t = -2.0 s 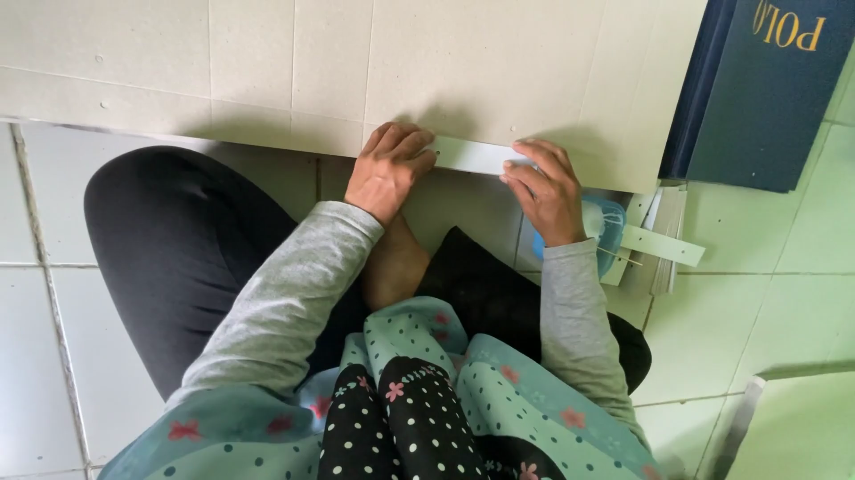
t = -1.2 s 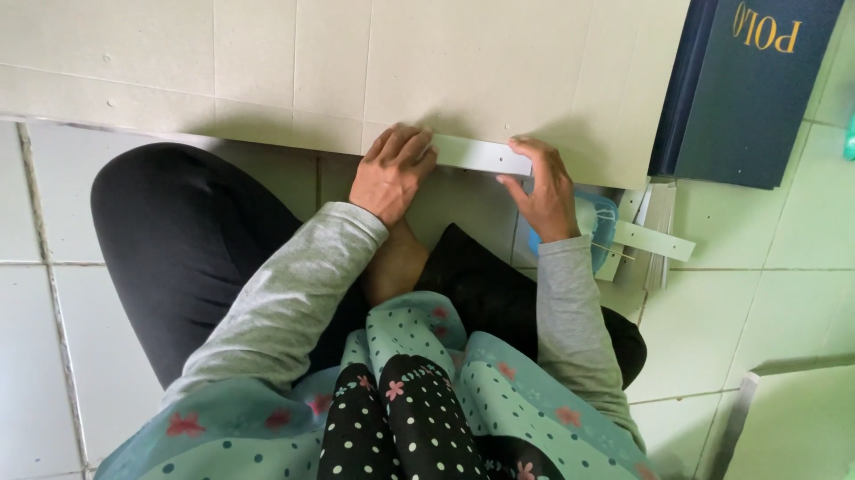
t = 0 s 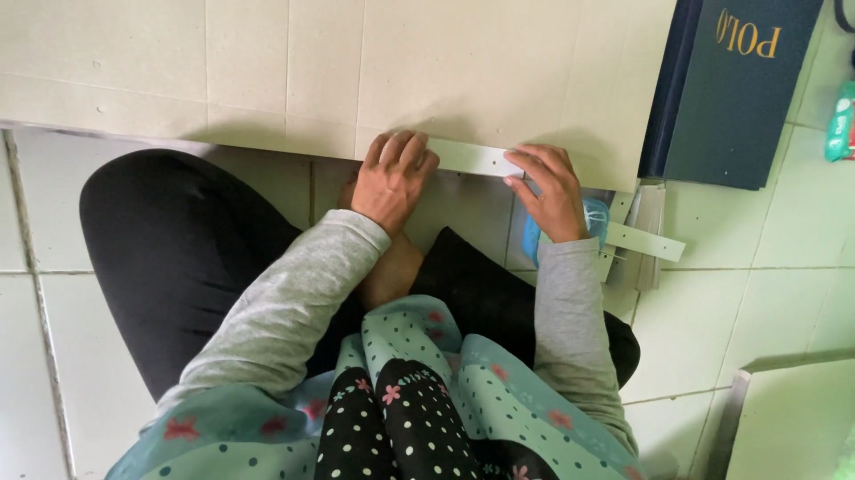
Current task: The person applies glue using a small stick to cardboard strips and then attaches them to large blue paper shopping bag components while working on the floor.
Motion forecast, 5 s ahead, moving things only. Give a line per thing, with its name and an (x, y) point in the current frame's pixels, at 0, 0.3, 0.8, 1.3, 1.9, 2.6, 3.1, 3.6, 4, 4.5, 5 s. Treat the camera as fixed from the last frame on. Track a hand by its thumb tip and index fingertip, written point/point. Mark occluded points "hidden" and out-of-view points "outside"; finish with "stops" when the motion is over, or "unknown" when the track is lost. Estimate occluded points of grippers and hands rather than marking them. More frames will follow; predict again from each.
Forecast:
white cardboard strip with two holes: (460, 157) (459, 156) (460, 155) (460, 155) (459, 155) (469, 148) (475, 137) stops
white cardboard strip with two holes: (639, 240) (639, 240) (639, 240) (639, 240) (639, 240) (639, 240) (645, 240) (625, 233) (664, 230) (678, 207) (663, 207)
left hand: (428, 155)/(428, 155) (450, 181)/(465, 161) (446, 180)/(465, 161) (449, 181)/(465, 161) (447, 182)/(465, 161) (422, 152)/(434, 140) (552, 208)/(567, 196) (604, 233)/(620, 219) (622, 226)/(622, 223) (713, 215)/(704, 195) (714, 215)/(700, 199)
right hand: (508, 176)/(508, 154) (508, 174)/(513, 146) (511, 174)/(513, 156) (509, 173)/(507, 168) (487, 171)/(490, 158) (515, 170)/(513, 155) (708, 250)/(712, 240) (662, 242)/(692, 248) (721, 242)/(728, 246) (724, 227)/(727, 223) (710, 223)/(716, 214)

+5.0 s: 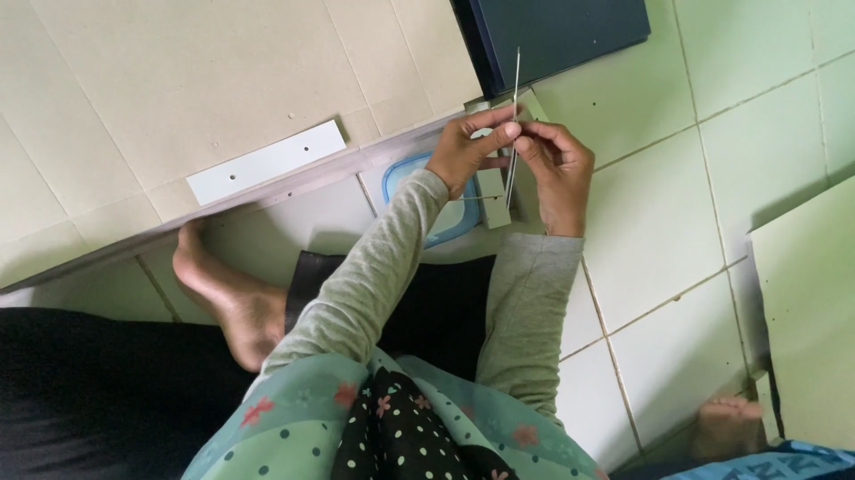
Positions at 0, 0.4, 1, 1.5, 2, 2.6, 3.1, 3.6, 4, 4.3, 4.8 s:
white cardboard strip with two holes: (514, 128) (500, 128) (421, 171) (350, 237) (317, 235) (275, 230) (281, 228) (282, 230) (288, 231) (305, 223) (314, 220)
white cardboard strip with two holes: hidden (531, 123) (514, 151) stops
small wooden glue stick: (478, 197) (478, 197) (478, 197) (478, 197) (478, 197) (436, 201) (422, 227) (416, 236) (420, 232) (422, 229) (423, 240)
left hand: (521, 123)/(517, 108) (504, 117)/(505, 109) (399, 170)/(413, 156) (301, 292)/(305, 276) (272, 281)/(293, 275) (223, 272)/(236, 268) (231, 269)/(247, 264) (233, 271)/(251, 269) (242, 274)/(259, 268) (268, 262)/(274, 250) (281, 260)/(285, 244)
right hand: (516, 134)/(523, 121) (545, 124)/(541, 116) (446, 174)/(442, 158) (325, 261)/(336, 253) (295, 275)/(308, 279) (431, 212)/(439, 186) (400, 238)/(392, 235) (397, 249)/(386, 243) (404, 241)/(394, 239) (402, 242)/(393, 238) (398, 249)/(386, 249)

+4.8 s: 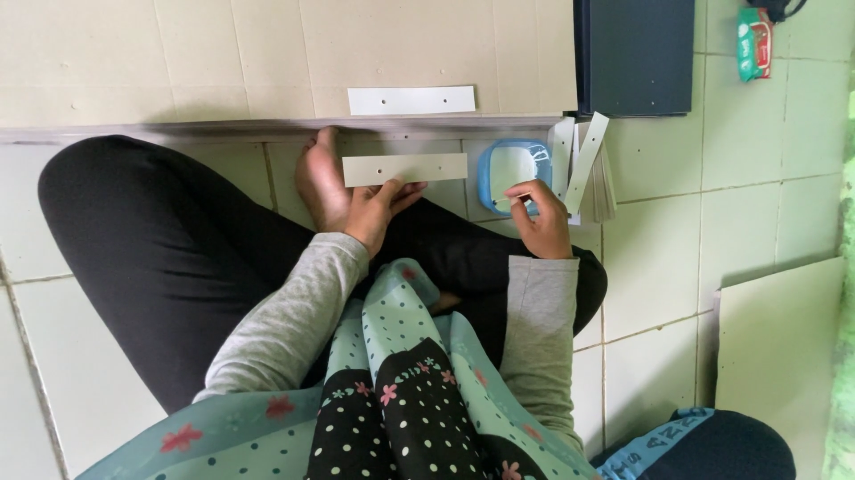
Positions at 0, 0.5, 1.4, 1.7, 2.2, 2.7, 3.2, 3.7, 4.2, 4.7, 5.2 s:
white cardboard strip with two holes: (406, 168) (418, 175) (426, 175) stops
small wooden glue stick: (524, 199) (515, 181) (481, 183) (456, 188) (478, 182) (471, 179) (463, 187) (478, 183) (457, 184) (486, 179) (456, 190)
left hand: (401, 182)/(403, 171) (415, 189)/(415, 179) (416, 192)/(424, 178) (418, 194)/(425, 178) (416, 193)/(425, 179) (416, 191)/(427, 184) (412, 187)/(425, 177) (407, 183)/(423, 185) stops
right hand: (514, 195)/(506, 192) (524, 180)/(529, 176) (488, 180)/(487, 178) (462, 184)/(462, 182) (486, 180)/(482, 179) (476, 176)/(473, 175) (469, 183)/(467, 181) (484, 179)/(480, 179) (461, 180)/(458, 180) (495, 175)/(490, 175) (460, 186)/(456, 185)

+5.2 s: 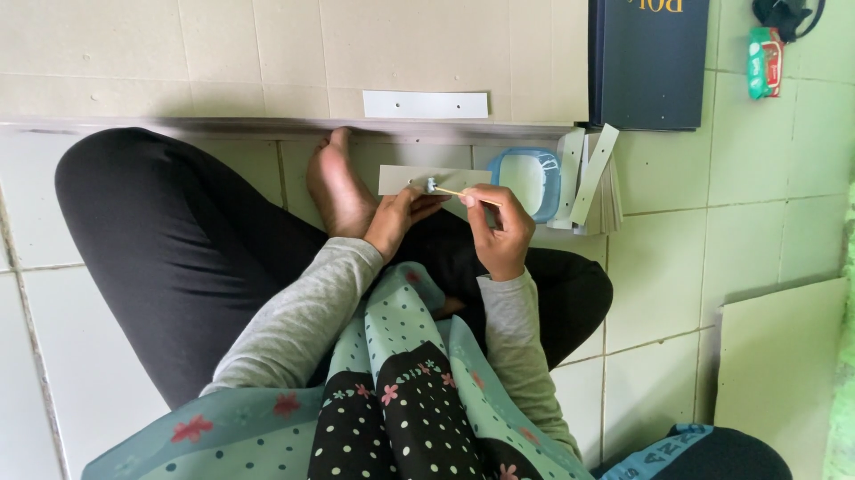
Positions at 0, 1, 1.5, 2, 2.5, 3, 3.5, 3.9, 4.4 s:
white cardboard strip with two holes: (436, 181) (437, 176) (432, 182) (376, 100) (95, 46) (35, 59) (66, 73) (47, 72) (38, 75)
small wooden glue stick: (466, 196) (551, 203) (540, 203) (529, 204) (529, 204) (529, 204) (529, 204) hidden hidden
left hand: (422, 189)/(438, 190) (416, 184)/(428, 186) (396, 185)/(412, 197) (315, 174)/(367, 193) outside outside outside (4, 118)/outside (16, 119)/outside
right hand: (472, 192)/(468, 192) (570, 204)/(591, 196) (433, 210)/(456, 155) (372, 115)/(380, 69) (113, 78)/(95, 12) (51, 79)/(26, 50) (90, 94)/(61, 64) (71, 96)/(39, 61) (62, 101)/(31, 67)

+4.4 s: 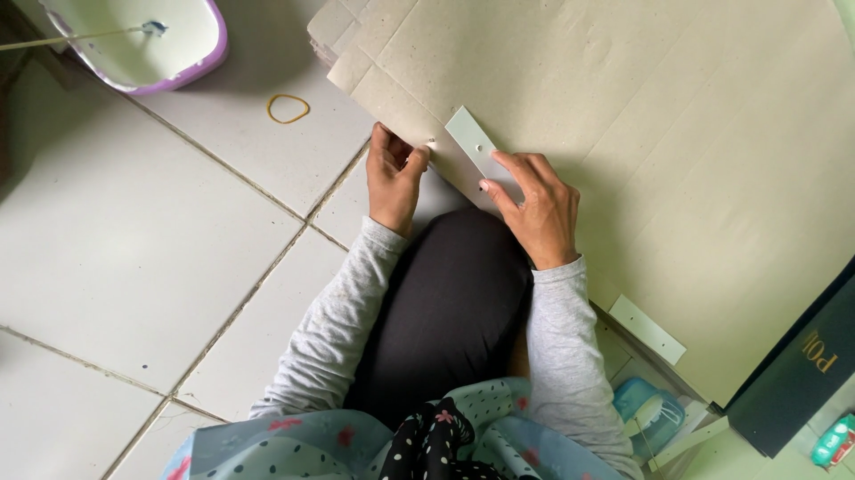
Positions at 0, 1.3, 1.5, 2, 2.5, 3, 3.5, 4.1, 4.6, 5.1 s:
white cardboard strip with two holes: (490, 160) (491, 157) (480, 157) (454, 156) (456, 158) (446, 156) (450, 153) (454, 144) (457, 149) (459, 151)
left hand: (424, 147)/(412, 129) (415, 169)/(418, 152) (416, 156)/(422, 148) (417, 144)/(416, 152) (414, 143)/(409, 146) (409, 141)/(386, 137) (415, 137)/(403, 138) (422, 128)/(409, 132) (422, 128)/(409, 131) (427, 128)/(430, 116)
right hand: (483, 182)/(495, 155) (484, 176)/(499, 160) (474, 179)/(489, 163) (452, 177)/(462, 158) (481, 193)/(473, 159) (468, 194)/(465, 169) (470, 189)/(467, 166) (473, 181)/(471, 159) (497, 203)/(507, 181) (499, 203)/(501, 191)

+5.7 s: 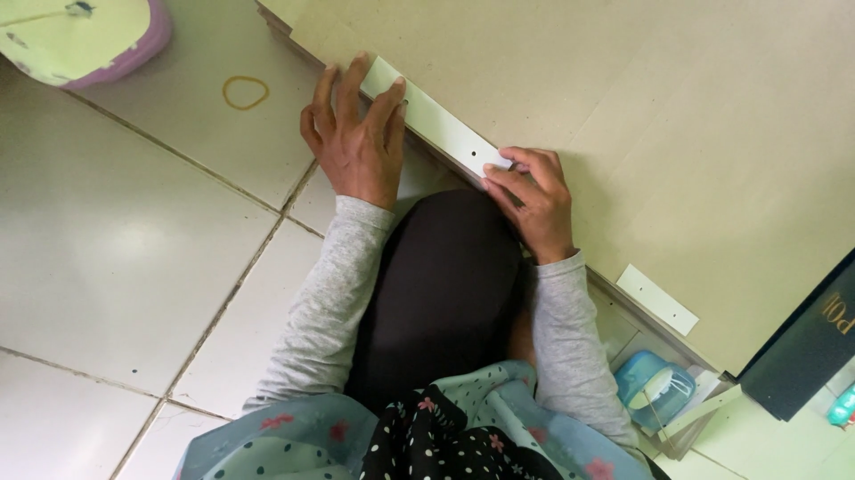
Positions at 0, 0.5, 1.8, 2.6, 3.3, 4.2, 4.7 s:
right hand: (486, 175)/(487, 169) (498, 166)/(501, 154) (486, 177)/(484, 168) (490, 176)/(483, 168) (485, 175)/(484, 166) (486, 185)/(490, 170) (501, 176)/(498, 163)

